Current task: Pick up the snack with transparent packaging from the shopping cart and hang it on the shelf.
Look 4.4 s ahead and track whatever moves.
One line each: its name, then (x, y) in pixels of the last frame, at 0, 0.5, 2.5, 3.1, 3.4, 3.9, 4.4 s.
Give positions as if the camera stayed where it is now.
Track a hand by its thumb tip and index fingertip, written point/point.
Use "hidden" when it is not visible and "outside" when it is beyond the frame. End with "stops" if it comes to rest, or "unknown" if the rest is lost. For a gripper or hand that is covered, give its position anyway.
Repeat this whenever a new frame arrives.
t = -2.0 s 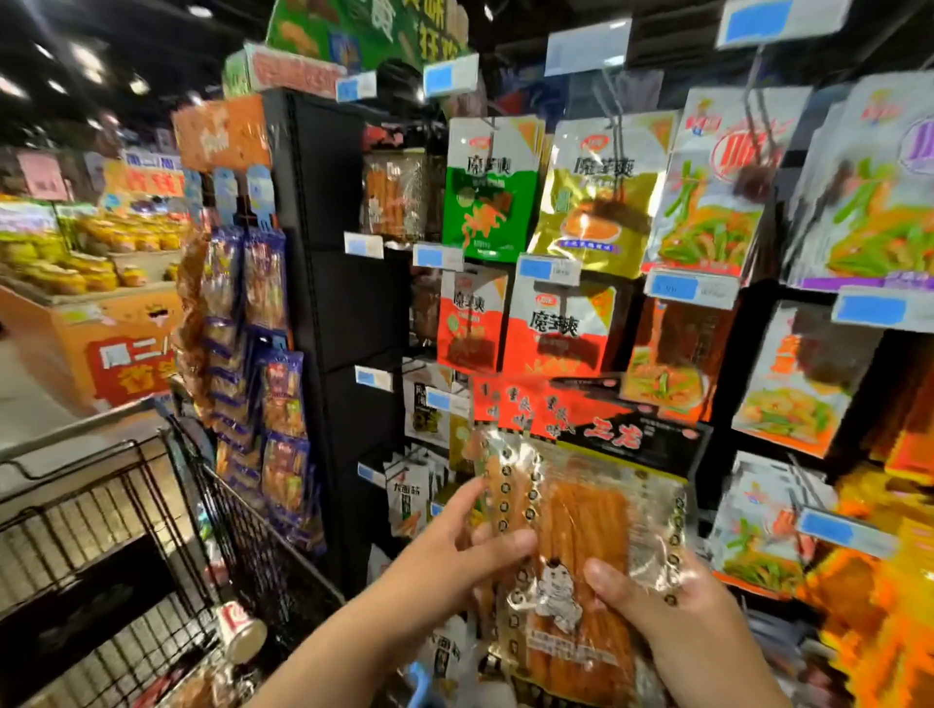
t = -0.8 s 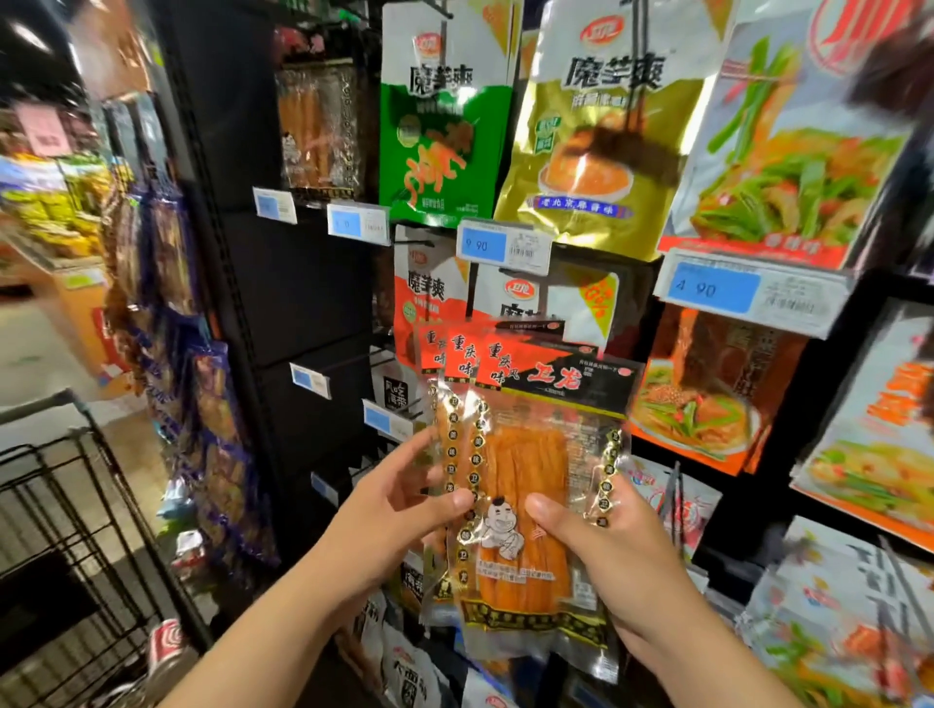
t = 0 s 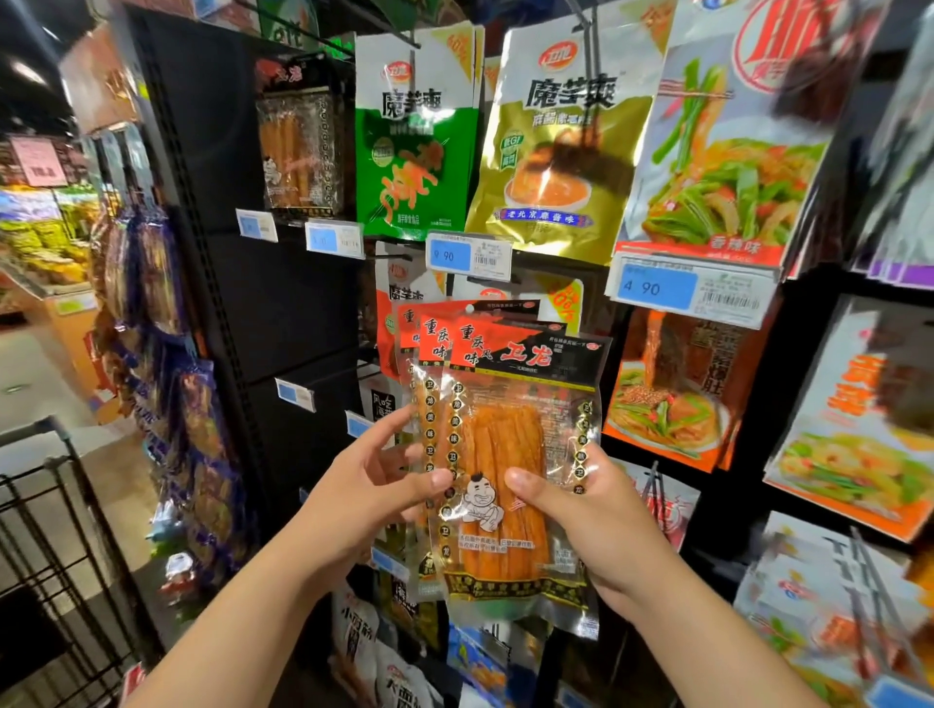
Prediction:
transparent spicy strip snack pack: (514, 474) (444, 464) (239, 321) (222, 321) (227, 326) (239, 343) (241, 303)
transparent spicy strip snack pack: (441, 455) (376, 448) (233, 366) (196, 343) (181, 329) (128, 301) (130, 294)
transparent spicy strip snack pack: (416, 445) (347, 422) (242, 335) (206, 308) (188, 293) (116, 261) (126, 258)
left hand: (451, 480)/(421, 400) (376, 426)/(399, 429) (215, 375)/(244, 353) (180, 338)/(221, 321) (169, 328)/(196, 311) (99, 297)/(139, 279) (114, 294)/(140, 272)
right hand: (508, 478)/(527, 431) (436, 468)/(452, 421) (211, 318)/(271, 312) (184, 311)/(265, 305) (218, 326)/(245, 304) (232, 336)/(259, 321) (238, 297)/(253, 295)

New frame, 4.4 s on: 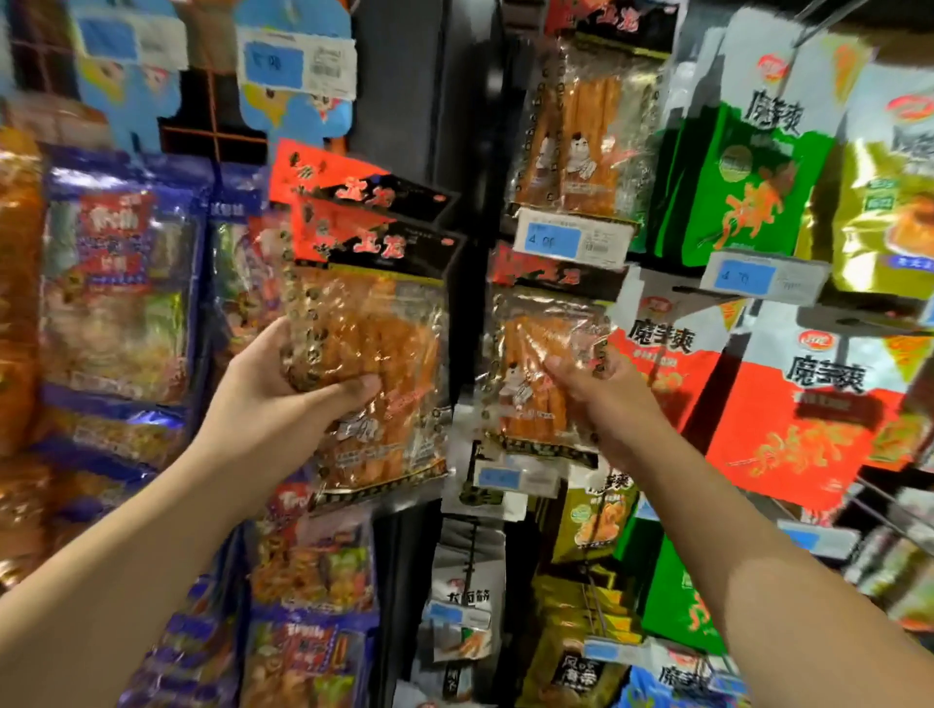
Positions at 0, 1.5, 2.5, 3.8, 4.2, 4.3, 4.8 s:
transparent spicy strip snack pack: (544, 365) (533, 390) (535, 351) (526, 346) (521, 389) (518, 409) (558, 431)
transparent spicy strip snack pack: (372, 368) (383, 367) (397, 371) (393, 364) (388, 366) (385, 370) (416, 378)
transparent spicy strip snack pack: (358, 292) (378, 294) (388, 298) (388, 294) (378, 295) (380, 295) (411, 302)
left hand: (388, 376)/(342, 318) (387, 377)/(371, 310) (413, 393)/(372, 343) (397, 394)/(376, 337) (387, 392)/(360, 339) (388, 390)/(361, 340) (422, 394)/(393, 341)
right hand: (548, 357)/(576, 353) (570, 339)/(561, 348) (578, 289)/(588, 320) (575, 286)/(587, 326) (560, 310)/(556, 340) (557, 327)/(557, 349) (607, 361)/(602, 376)

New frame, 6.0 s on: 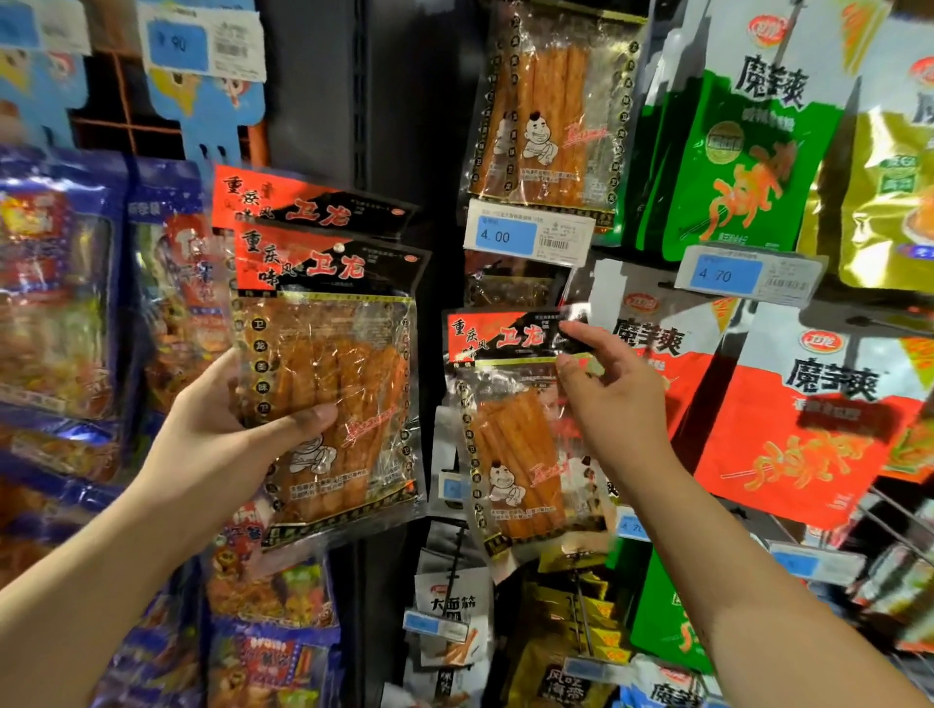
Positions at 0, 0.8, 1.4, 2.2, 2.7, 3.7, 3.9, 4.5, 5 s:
transparent spicy strip snack pack: (522, 438) (494, 385) (492, 368) (497, 344) (518, 300) stops
transparent spicy strip snack pack: (328, 391) (332, 399) (336, 394) (344, 400) (395, 422) (516, 478) (533, 484) (524, 507) (515, 491)
transparent spicy strip snack pack: (312, 314) (312, 324) (310, 322) (323, 324) (376, 356) (407, 421) (421, 431) (378, 441) (409, 430)
left hand: (338, 413)/(308, 364) (342, 440)/(291, 354) (334, 421)/(310, 370) (344, 423)/(317, 363) (400, 447)/(365, 381) (444, 464)/(398, 440) (455, 471)/(411, 440) (400, 478)/(355, 441) (449, 494)/(427, 455)
right hand: (558, 354)/(562, 318) (527, 327)/(562, 281) (520, 300)/(554, 256) (524, 307)/(543, 273) (518, 369)/(511, 360) (529, 484)/(573, 419) (532, 500)/(591, 419) (546, 527)/(575, 416) (527, 493)/(573, 392)

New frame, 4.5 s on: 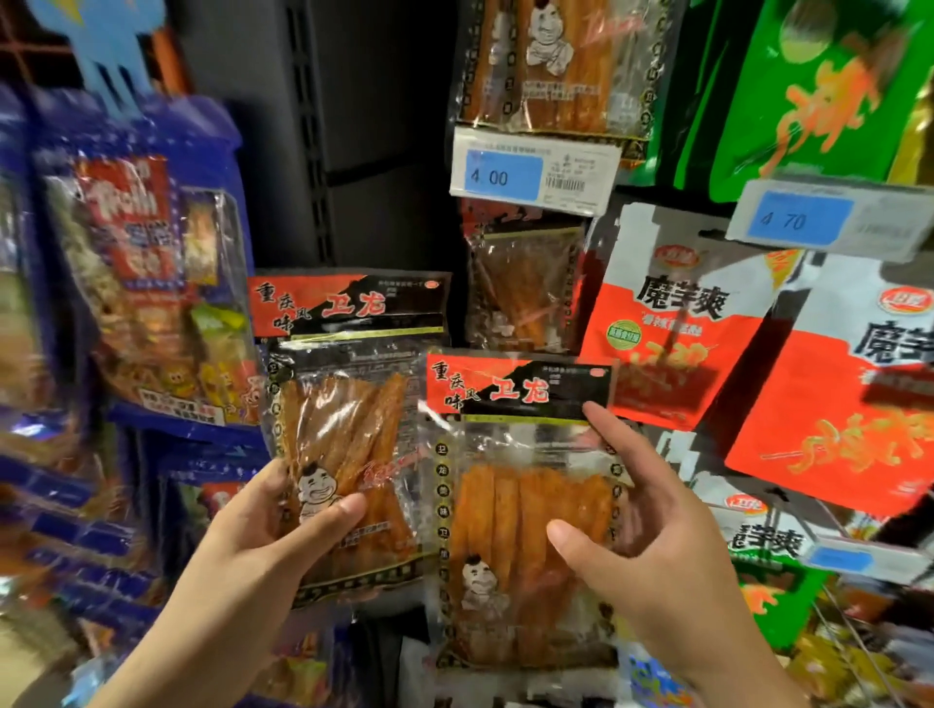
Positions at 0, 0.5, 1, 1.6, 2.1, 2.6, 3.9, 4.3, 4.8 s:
transparent spicy strip snack pack: (522, 523) (512, 502) (467, 514) (505, 429) (497, 385) (490, 327) (499, 232) stops
transparent spicy strip snack pack: (350, 438) (382, 425) (373, 416) (355, 353) (335, 317) (314, 296) (420, 400) (527, 428) (534, 388)
left hand: (365, 494)/(331, 431) (429, 510)/(409, 453) (403, 522)/(392, 471) (285, 430)/(282, 355) (277, 398)/(260, 346) (257, 420)/(236, 340) (396, 483)/(400, 444) (453, 397)/(444, 343) (463, 323)/(479, 274)
right hand: (550, 544)/(589, 409) (528, 501)/(588, 378) (508, 419)/(520, 354) (546, 361)/(557, 290) (537, 332)/(550, 268) (526, 280)/(551, 220) (516, 374)/(536, 321) (584, 374)/(594, 320) (578, 341)/(592, 257)

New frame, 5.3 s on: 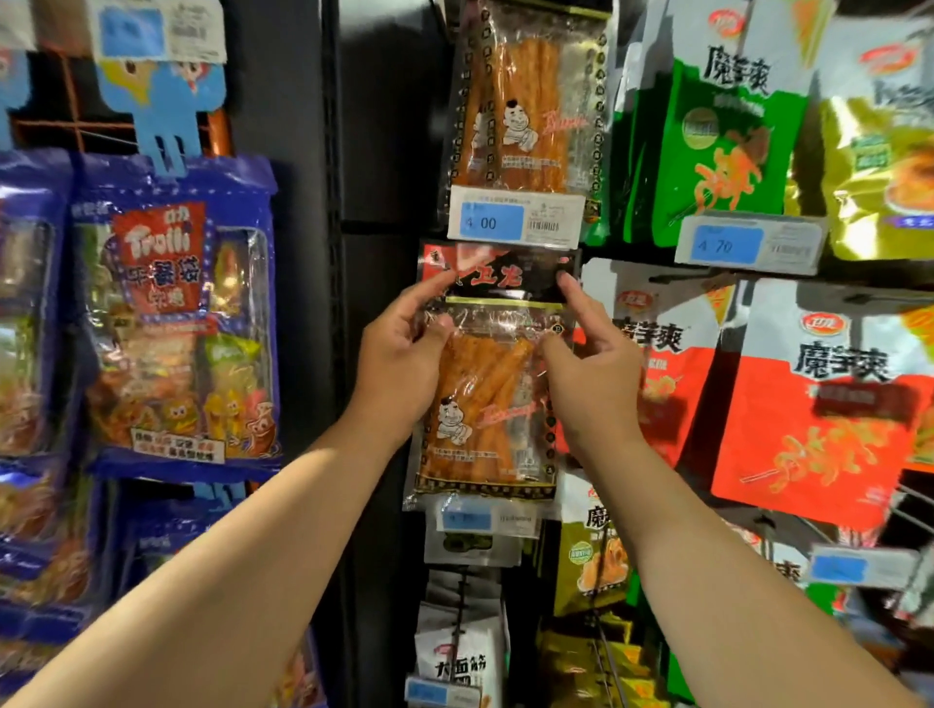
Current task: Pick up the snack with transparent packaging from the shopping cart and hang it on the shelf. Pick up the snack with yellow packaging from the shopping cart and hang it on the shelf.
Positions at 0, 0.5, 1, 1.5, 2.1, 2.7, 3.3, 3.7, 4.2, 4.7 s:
transparent spicy strip snack pack: (489, 382) (491, 373) (498, 363) (494, 352) (489, 364) (489, 364) hidden hidden hidden hidden
left hand: (447, 313)/(458, 266) (442, 314)/(451, 253) (448, 302)/(455, 243) (470, 328)/(469, 311) (478, 380)/(474, 342) (777, 591)/(789, 563) unknown
right hand: (545, 337)/(558, 265) (542, 328)/(557, 258) (546, 317)/(561, 248) (535, 325)/(530, 311) (578, 397)/(574, 358) (916, 686)/(912, 604) unknown

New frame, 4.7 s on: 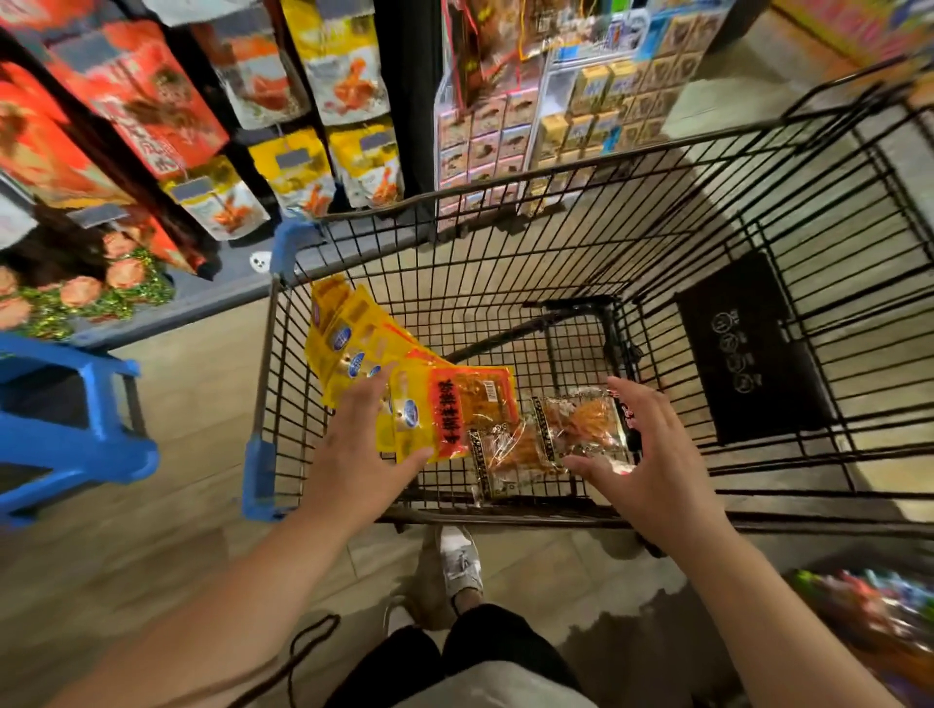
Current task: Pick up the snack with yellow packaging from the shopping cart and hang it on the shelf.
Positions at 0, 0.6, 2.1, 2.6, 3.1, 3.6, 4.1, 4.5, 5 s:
transparent spicy strip snack pack: (511, 457) (511, 457) (511, 457) (525, 465) (517, 465) (494, 441) (497, 442) (520, 433) (526, 422)
transparent spicy strip snack pack: (587, 428) (587, 428) (587, 428) (567, 447) (564, 447) (517, 428) (524, 457) (540, 449) (560, 427)
left hand: (431, 452)/(387, 364) (398, 536)/(355, 464) (486, 507)/(468, 492) (499, 515)/(478, 488) (471, 490)/(482, 496) (459, 461)/(483, 440) (471, 476)/(465, 455) (520, 483)/(484, 458) (515, 454)/(494, 445)
right hand: (571, 463)/(608, 377) (543, 579)/(590, 471) (559, 492)/(558, 434) (559, 492)/(554, 460) (547, 493)/(533, 460) (504, 470)/(496, 461) (528, 474)/(563, 456) (529, 461)/(558, 455) (519, 435)/(557, 417)

